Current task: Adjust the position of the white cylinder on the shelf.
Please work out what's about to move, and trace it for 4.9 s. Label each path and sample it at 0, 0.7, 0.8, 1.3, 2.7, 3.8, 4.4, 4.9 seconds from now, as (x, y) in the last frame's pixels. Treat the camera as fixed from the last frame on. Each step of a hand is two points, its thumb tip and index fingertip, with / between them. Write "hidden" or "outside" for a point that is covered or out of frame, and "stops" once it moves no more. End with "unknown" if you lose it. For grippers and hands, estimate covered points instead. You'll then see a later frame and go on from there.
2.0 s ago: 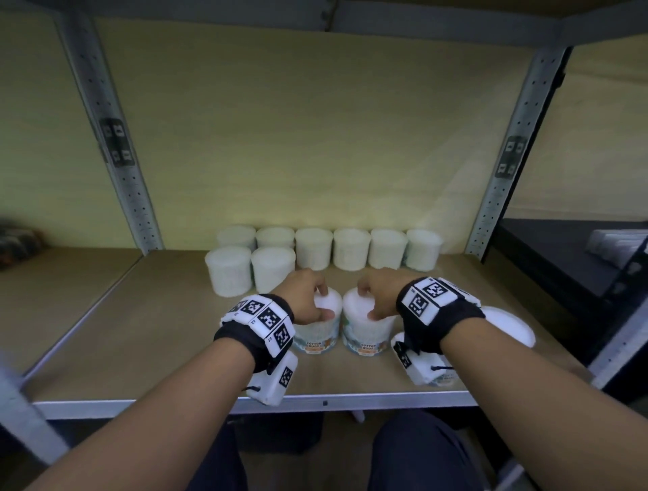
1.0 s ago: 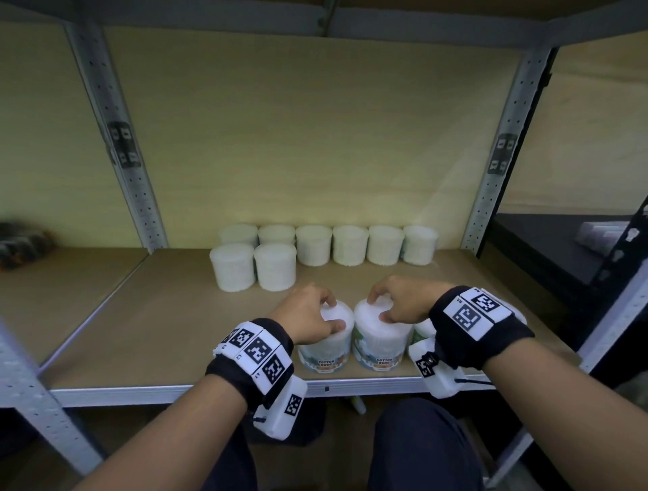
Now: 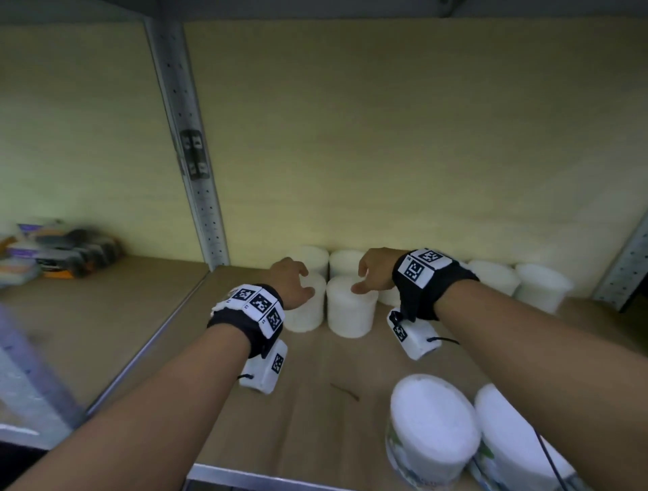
right hand: (350, 287)/(367, 277) (369, 296)/(347, 278) (371, 290)/(343, 277) (344, 304)/(352, 278) (359, 301)/(340, 276) stops

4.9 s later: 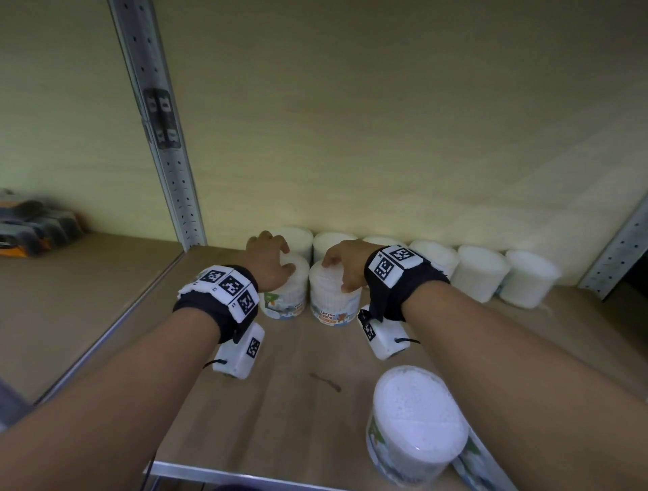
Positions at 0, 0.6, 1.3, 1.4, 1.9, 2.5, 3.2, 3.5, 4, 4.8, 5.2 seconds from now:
white cylindrical cotton swab tub: (285, 290) (284, 291) (284, 291) (283, 291) (272, 316) (240, 393) (241, 427) (249, 419) hidden hidden hidden
white cylindrical cotton swab tub: (335, 294) (334, 294) (335, 294) (335, 294) (330, 319) (319, 387) (326, 418) (323, 411) (323, 411) hidden hidden
left hand: (293, 266)/(285, 251) (288, 276)/(294, 255) (280, 277)/(300, 258) (280, 278)/(300, 259) (276, 298)/(298, 272) (245, 375)/(275, 338) (253, 402)/(285, 361) (316, 331)/(332, 295) (478, 267)/(472, 245) (500, 266)/(484, 251) (500, 265)/(484, 251)
right hand: (345, 286)/(325, 261) (346, 283)/(325, 260) (343, 285)/(325, 260) (343, 284)/(325, 261) (336, 312)/(321, 281) (328, 392)/(301, 345) (333, 419)/(306, 369) (385, 345)/(382, 319) (538, 281)/(537, 272) (525, 265)/(543, 258) (533, 267)/(541, 256)

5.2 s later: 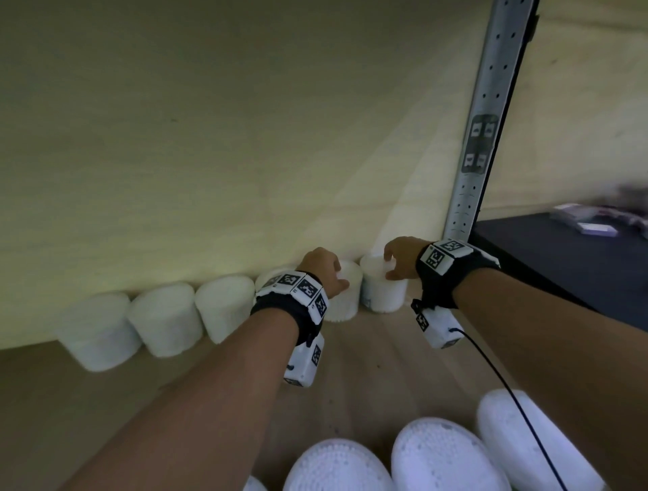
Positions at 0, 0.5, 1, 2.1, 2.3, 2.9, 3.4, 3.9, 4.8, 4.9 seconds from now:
left hand: (348, 278)/(335, 265) (348, 280)/(336, 267) (348, 280)/(336, 267) (347, 281)/(336, 267) (348, 281)/(336, 267) (347, 282)/(336, 268) (331, 283)/(347, 276) (353, 262)/(338, 257) (352, 269)/(341, 250) (356, 272)/(335, 259)
right hand: (383, 269)/(391, 254) (397, 266)/(383, 255) (373, 270)/(392, 256) (375, 269)/(386, 253) (388, 273)/(379, 255) (372, 270)/(380, 251) stops

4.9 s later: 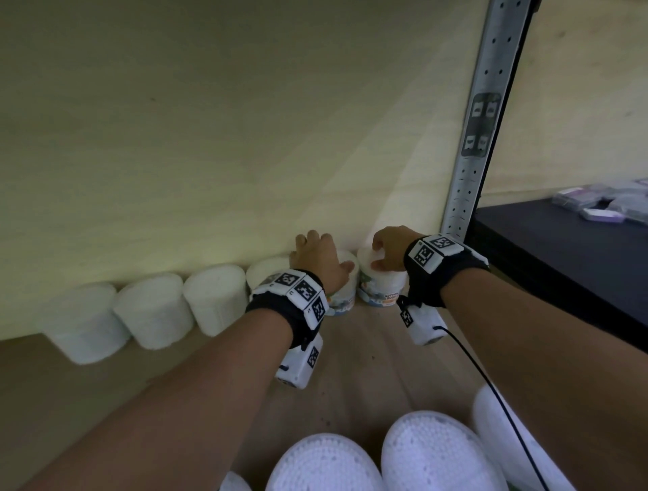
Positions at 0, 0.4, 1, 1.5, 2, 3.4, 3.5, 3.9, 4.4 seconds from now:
white cylindrical cotton swab tub: (339, 286) (339, 285) (335, 287) (347, 319) (372, 375) (387, 387) stops
white cylindrical cotton swab tub: (380, 278) (380, 278) (383, 281) (401, 310) (434, 357) (447, 372) (447, 372) hidden hidden
white cylindrical cotton swab tub: (264, 272) (264, 272) (264, 272) (264, 272) (264, 272) (264, 272) (264, 272) (213, 305) (212, 305)
left hand: (350, 261)/(329, 247) (347, 270)/(330, 254) (340, 278)/(339, 254) (358, 319)/(354, 288) (390, 372)/(389, 327) (249, 273)/(249, 255) (235, 273)/(233, 254) (229, 288)/(225, 265) (228, 288)/(225, 266)
right hand: (369, 260)/(381, 249) (370, 259)/(379, 246) (371, 268)/(384, 253) (384, 304)/(404, 282) (414, 354)/(429, 316) (302, 258)/(311, 249) (283, 259)/(293, 247) (260, 281)/(274, 257) (263, 280)/(271, 254)

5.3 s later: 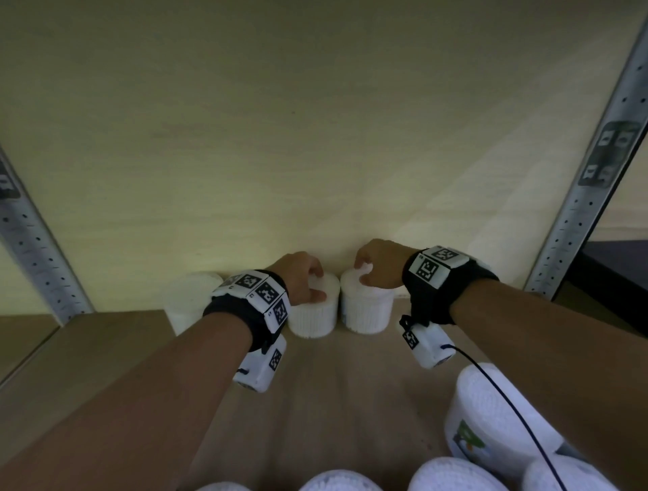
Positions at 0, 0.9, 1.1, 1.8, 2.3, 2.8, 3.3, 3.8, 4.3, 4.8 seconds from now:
left hand: (325, 294)/(320, 272) (324, 294)/(320, 272) (325, 294)/(319, 273) (325, 294)/(320, 272) (325, 294)/(321, 272) (324, 294)/(320, 273) (314, 296)/(329, 277) (325, 277)/(320, 264) (331, 293)/(321, 273) (301, 292)/(332, 281)
right hand: (362, 277)/(357, 265) (374, 286)/(354, 269) (370, 281)/(357, 266) (362, 290)/(363, 264) (380, 277)/(348, 273) (364, 287)/(361, 268) (362, 292)/(366, 270) (364, 292)/(369, 277) stops

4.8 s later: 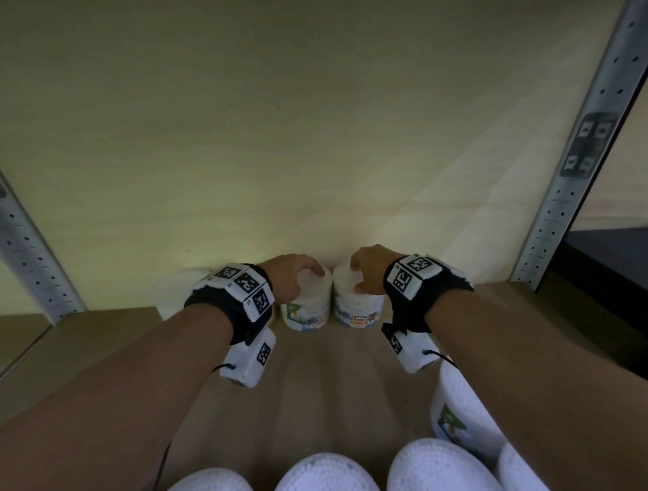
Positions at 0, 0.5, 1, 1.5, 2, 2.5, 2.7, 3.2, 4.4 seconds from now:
white cylindrical cotton swab tub: (306, 300) (309, 300) (306, 301) (307, 304) (311, 355) (316, 392) (317, 396) (318, 397) (324, 406)
white cylindrical cotton swab tub: (358, 297) (357, 297) (358, 297) (360, 302) (374, 354) (381, 378) (391, 397) (391, 396) (398, 404)
left hand: (291, 286)/(322, 274) (325, 281)/(308, 269) (316, 288)/(315, 269) (316, 292)/(317, 274) (323, 350)/(319, 319) (321, 411)/(325, 364) (324, 422)/(325, 370) (328, 437)/(330, 377) (184, 301)/(186, 276)
right hand: (354, 284)/(360, 272) (353, 286)/(360, 273) (353, 285)/(361, 273) (353, 295)/(358, 268) (378, 343)/(369, 310) (373, 392)/(373, 343) (393, 416)/(384, 361) (393, 420)/(385, 364) (239, 287)/(245, 270)

